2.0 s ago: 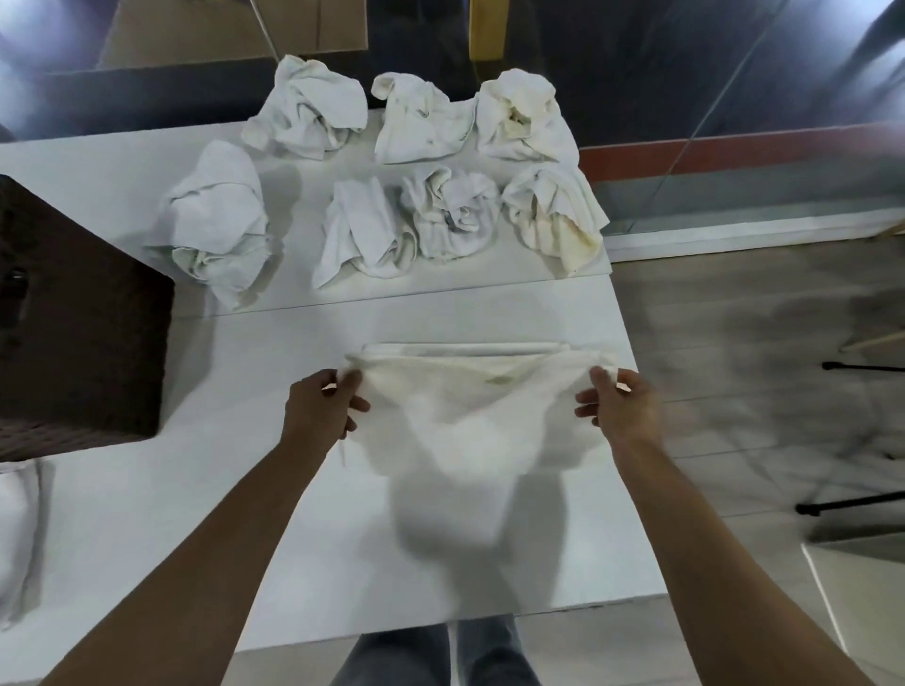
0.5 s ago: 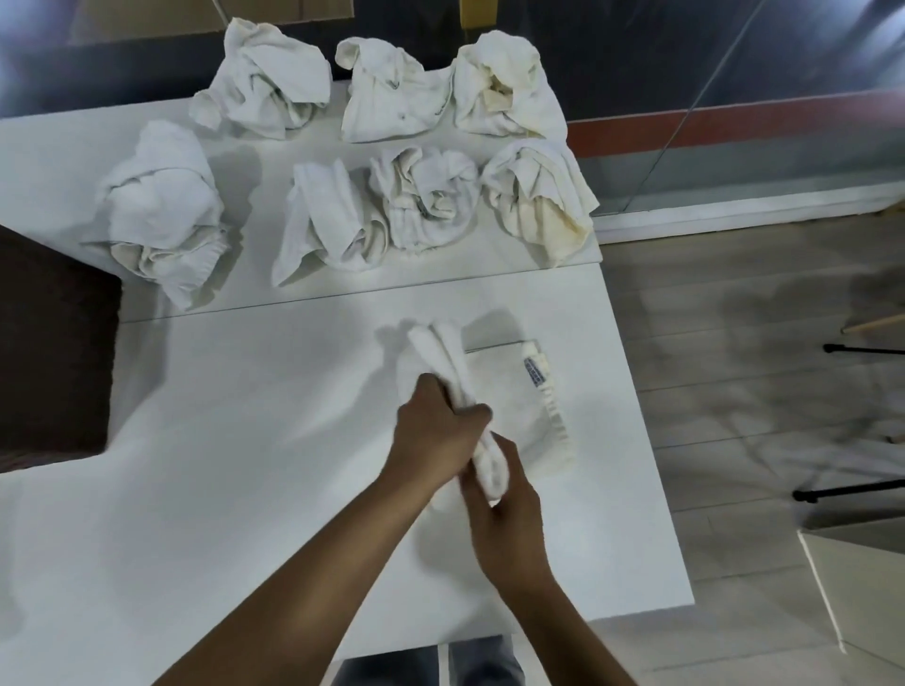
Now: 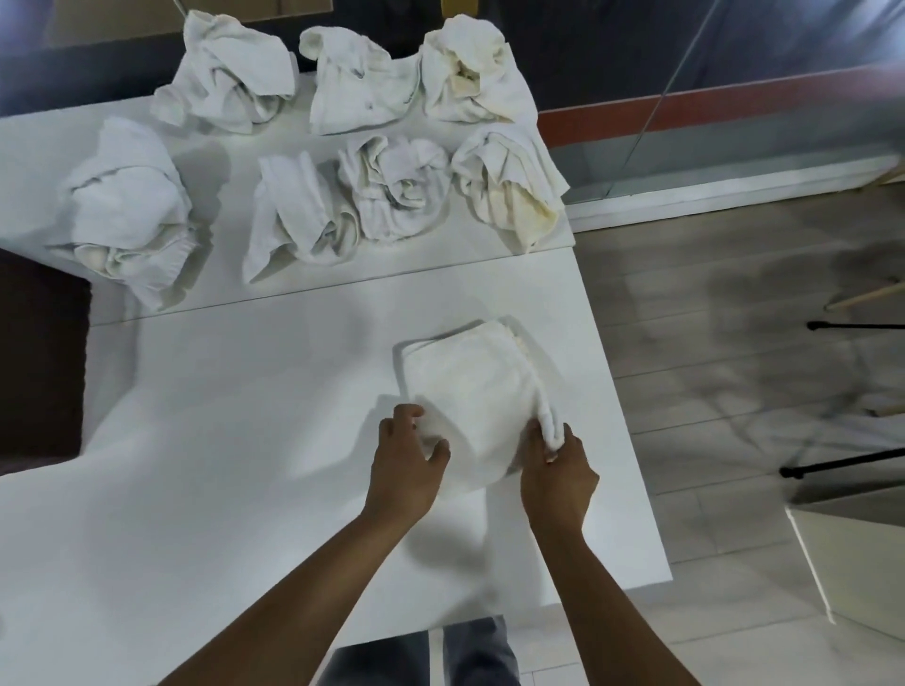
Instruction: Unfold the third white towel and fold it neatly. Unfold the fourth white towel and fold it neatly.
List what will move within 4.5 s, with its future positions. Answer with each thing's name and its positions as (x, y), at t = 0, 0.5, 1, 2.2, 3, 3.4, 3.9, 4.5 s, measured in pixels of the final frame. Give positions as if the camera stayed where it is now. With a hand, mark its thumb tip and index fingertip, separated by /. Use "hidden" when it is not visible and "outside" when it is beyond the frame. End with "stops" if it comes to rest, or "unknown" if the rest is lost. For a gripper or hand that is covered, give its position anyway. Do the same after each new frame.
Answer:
cream-white towel: (475, 403) (492, 409) (415, 452) outside outside outside outside outside
left hand: (444, 440)/(425, 413) (457, 426)/(443, 426) (380, 486)/(385, 446) outside outside outside outside outside
right hand: (542, 425)/(538, 446) (530, 448)/(571, 420) (454, 468)/(419, 364) outside outside outside outside (20, 501)/(13, 445)

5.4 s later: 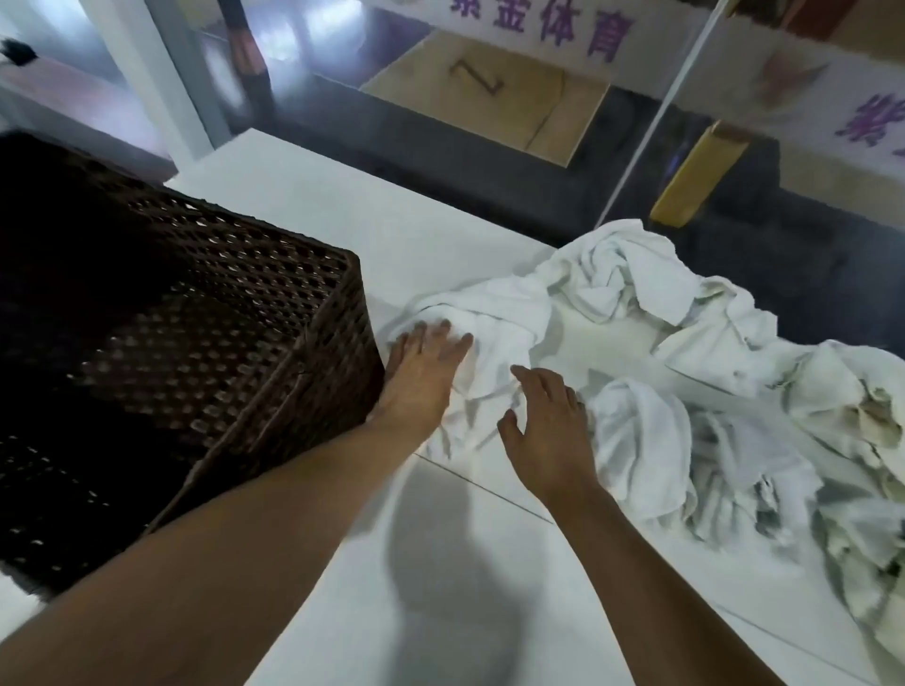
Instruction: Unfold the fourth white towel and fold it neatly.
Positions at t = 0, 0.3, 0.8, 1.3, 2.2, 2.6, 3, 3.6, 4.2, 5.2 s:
large embossed white towel: (478, 354) (488, 376) (425, 614) outside outside hidden hidden hidden outside outside
left hand: (436, 378)/(464, 333) (456, 369)/(469, 356) (430, 504)/(446, 485) outside outside outside unknown
right hand: (512, 418)/(517, 374) (491, 426)/(516, 375) (454, 518)/(456, 502) outside unknown

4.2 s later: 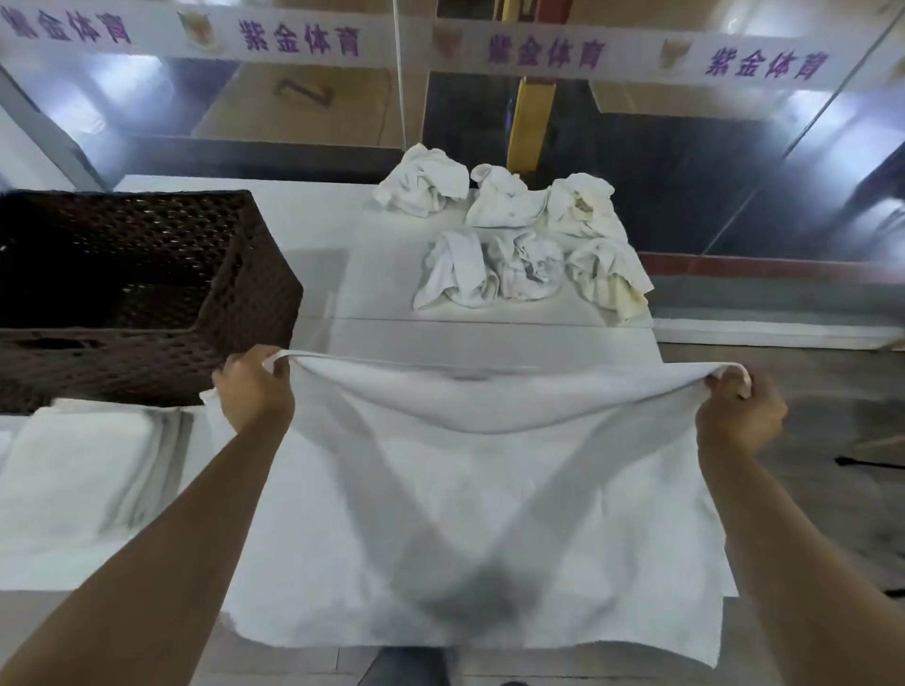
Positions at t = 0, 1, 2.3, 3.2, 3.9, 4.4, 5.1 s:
large embossed white towel: (481, 502) (488, 444) (488, 444) (546, 446) (497, 447) (442, 462) (416, 463)
left hand: (276, 363)/(275, 356) (391, 378)/(379, 352) (649, 568)/(625, 510) (715, 549)/(715, 574) (543, 570)/(542, 592) (326, 570)/(362, 569) (281, 547)/(297, 551)
right hand: (740, 380)/(717, 375) (598, 393)/(609, 374) (676, 416)/(659, 396) (698, 353)/(694, 360) (590, 279)/(599, 289) (440, 280)/(443, 284) (345, 323)/(345, 321)

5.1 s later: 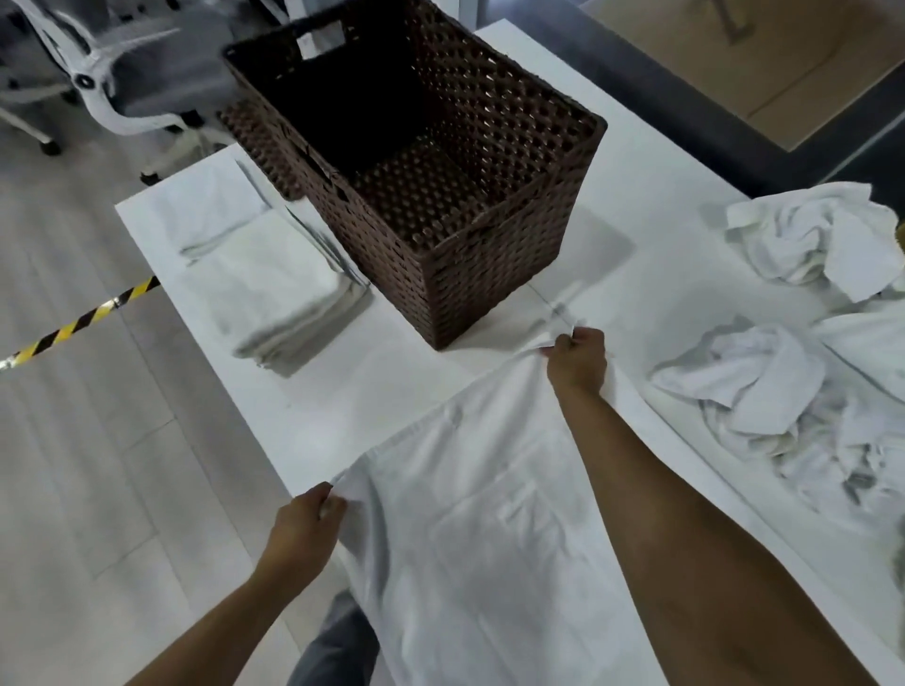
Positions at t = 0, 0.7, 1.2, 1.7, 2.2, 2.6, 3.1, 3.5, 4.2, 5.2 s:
large embossed white towel: (502, 530) (519, 531) (505, 512) (498, 525) (452, 566) (494, 548) (558, 510) (566, 483) (567, 476) (541, 462)
left hand: (332, 501)/(338, 523) (366, 478)/(354, 499) (348, 502)/(327, 491) (346, 500)/(335, 499) (308, 511)/(332, 464) (347, 464)/(379, 459) (481, 373)/(446, 390) (524, 324)/(511, 335) (538, 366)/(548, 348) (491, 434)/(536, 416)
right hand: (566, 338)/(568, 334) (542, 409)/(551, 382) (524, 616)/(553, 575) outside outside outside (734, 648)/(714, 644) (752, 569)/(717, 578) (689, 523)/(724, 511) (540, 582)/(578, 592)

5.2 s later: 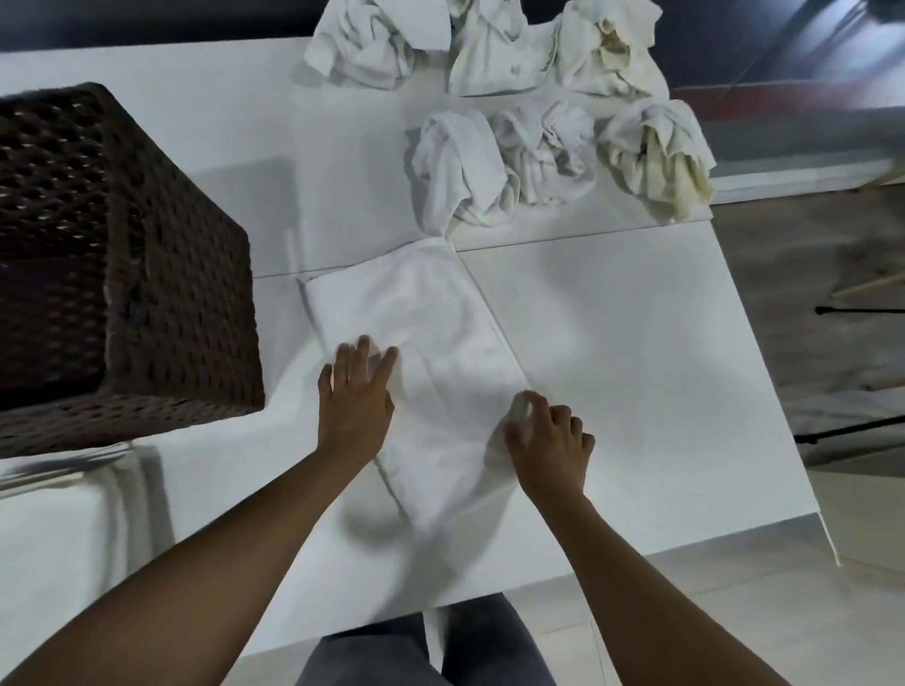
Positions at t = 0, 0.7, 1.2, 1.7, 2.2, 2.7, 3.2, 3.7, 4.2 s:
large embossed white towel: (424, 375) (449, 449) (472, 488) (460, 463) (448, 440) (450, 438) (438, 472) (329, 514) (250, 511)
left hand: (376, 404)/(385, 355) (401, 652)/(413, 545) (419, 590)/(419, 577) (363, 458)/(366, 500) (369, 432)/(363, 453) (412, 442)/(397, 395) (386, 511)/(360, 463) (306, 604)/(251, 573) (282, 608)/(250, 552)
right hand: (510, 433)/(531, 407) (529, 529)/(549, 494) (609, 536)/(572, 519) (531, 444)/(540, 458) (509, 400)/(519, 402) (509, 404)/(529, 401) (514, 482)/(547, 450) (375, 550)/(372, 488) (297, 525)/(286, 472)

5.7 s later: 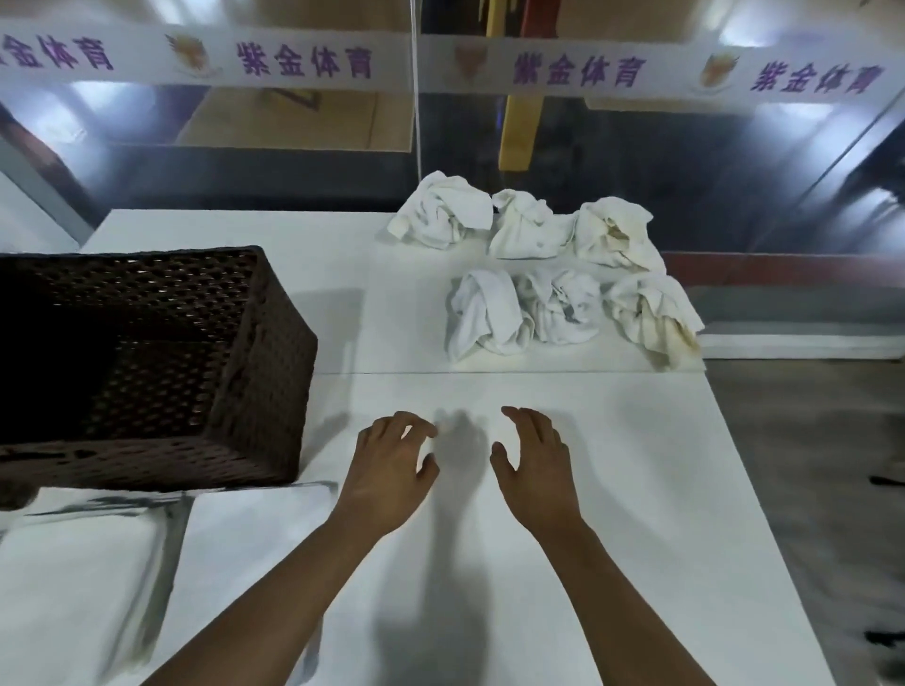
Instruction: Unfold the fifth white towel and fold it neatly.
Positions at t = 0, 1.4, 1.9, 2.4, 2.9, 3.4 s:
small white towel: (485, 313) (491, 379) (484, 397) (460, 383) (468, 329) (490, 39)
left hand: (425, 458)/(431, 439) (482, 342)/(499, 336) (466, 346)/(467, 363) (263, 221)/(264, 223) (245, 158)/(265, 163) outside
right hand: (499, 449)/(506, 413) (510, 341)/(503, 327) (552, 362)/(540, 348) (710, 320)/(674, 311) (704, 177)/(687, 195) outside

